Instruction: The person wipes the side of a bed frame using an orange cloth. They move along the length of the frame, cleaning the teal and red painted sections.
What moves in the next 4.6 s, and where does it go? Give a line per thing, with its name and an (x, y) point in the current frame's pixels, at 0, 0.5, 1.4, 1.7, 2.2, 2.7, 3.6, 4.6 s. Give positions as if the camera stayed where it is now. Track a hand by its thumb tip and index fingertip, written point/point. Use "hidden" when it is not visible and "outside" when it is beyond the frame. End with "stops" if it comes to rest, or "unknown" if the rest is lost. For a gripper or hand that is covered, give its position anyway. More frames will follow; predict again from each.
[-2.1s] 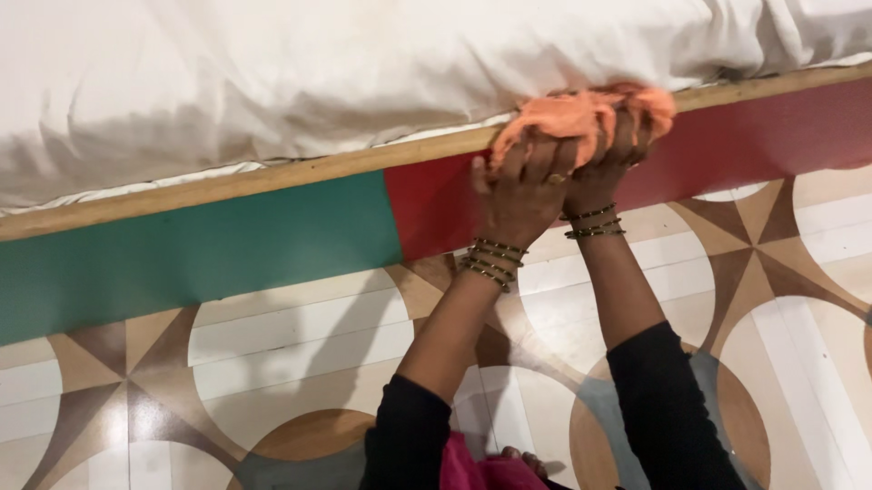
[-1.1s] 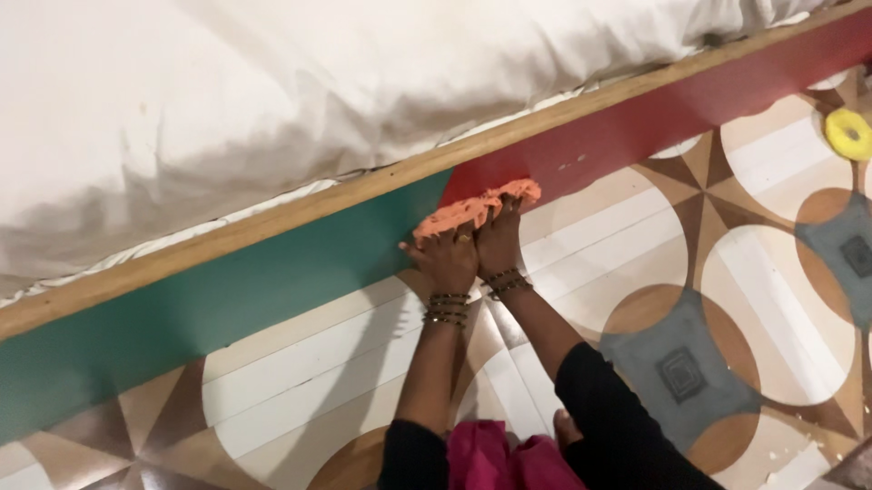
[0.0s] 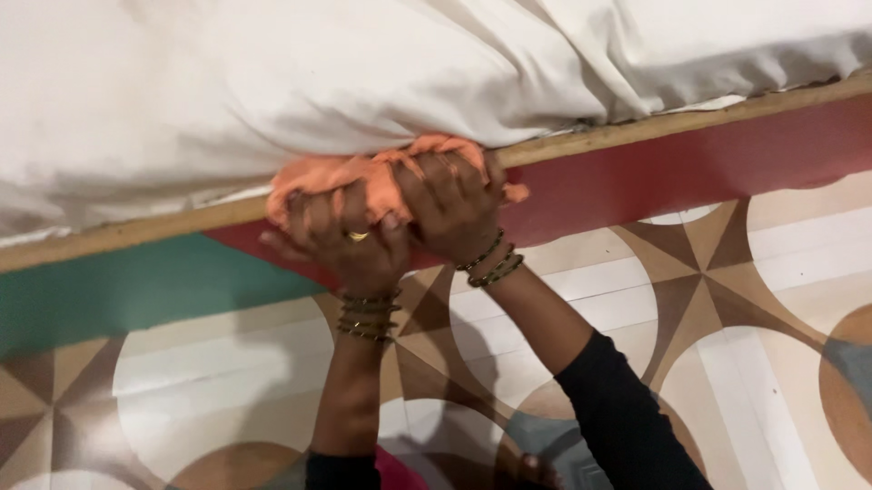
orange cloth: (383, 178) (433, 170) (456, 251) (472, 228) (543, 214) (409, 255) (809, 144) (653, 203)
left hand: (390, 213)/(348, 181) (450, 213)/(416, 166) (448, 279)/(444, 254) (464, 260)/(462, 230) (504, 267)/(484, 244) (406, 297)/(397, 259) (701, 222)/(718, 183) (611, 245)/(607, 219)
right hand: (387, 202)/(399, 159) (425, 201)/(447, 151) (452, 272)/(481, 246) (467, 241)/(503, 216) (522, 255)/(495, 217) (388, 262)/(412, 241) (697, 183)/(719, 166) (607, 212)/(631, 207)

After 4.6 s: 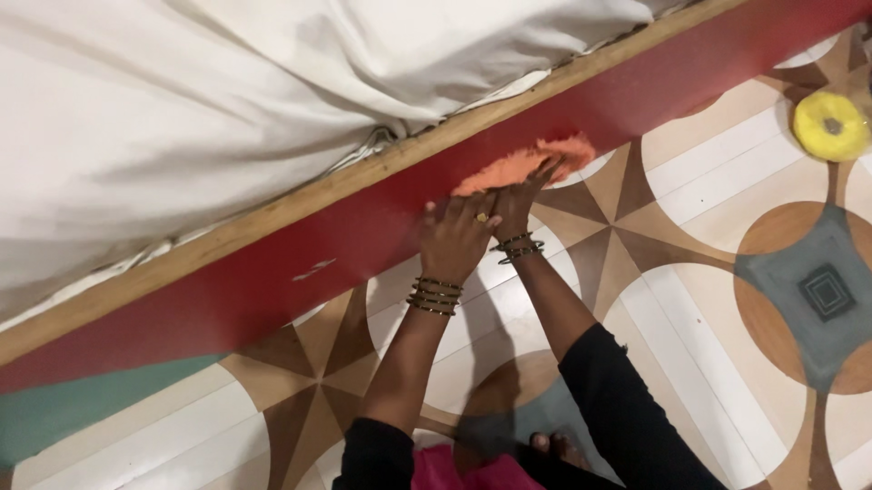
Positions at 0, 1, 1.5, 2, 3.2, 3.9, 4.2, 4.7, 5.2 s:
orange cloth: (526, 163) (673, 68) (491, 191) (279, 167) (567, 63) (240, 129) (259, 143) (29, 276) (219, 153)
left hand: (495, 217)/(483, 192) (616, 149)/(597, 115) (497, 241)/(469, 237) (308, 281)/(238, 224) (534, 161)/(517, 100) (217, 158)/(200, 122) (261, 191)/(227, 155) outside (232, 207)/(203, 185)
right hand: (491, 182)/(512, 170) (594, 112)/(646, 73) (478, 204)/(510, 178) (273, 232)/(273, 177) (510, 130)/(570, 59) (241, 147)/(258, 98) (267, 171)/(274, 125) (13, 334)/outside (235, 207)/(221, 186)

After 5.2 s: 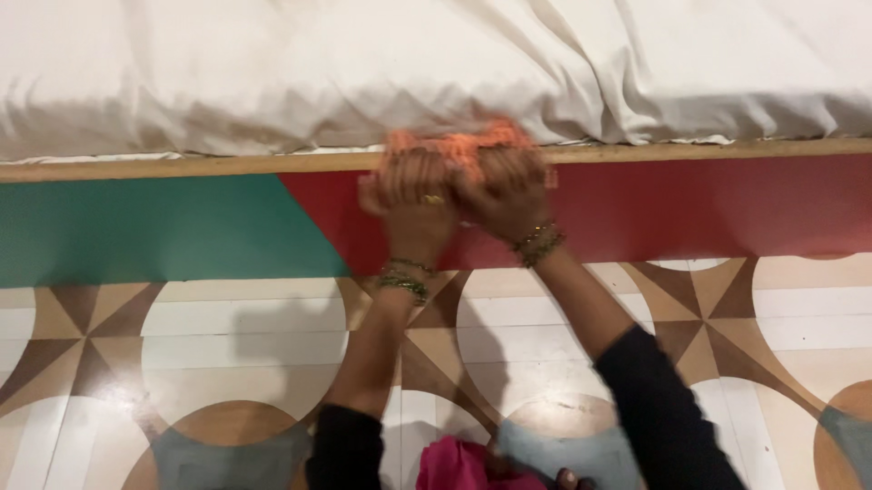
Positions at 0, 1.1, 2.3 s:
orange cloth: (461, 148) (487, 288) (440, 284)
left hand: (444, 188)/(435, 166) (466, 315)/(457, 301) (418, 291)/(425, 295)
right hand: (452, 189)/(458, 171) (491, 313)/(486, 299) (455, 322)/(443, 301)

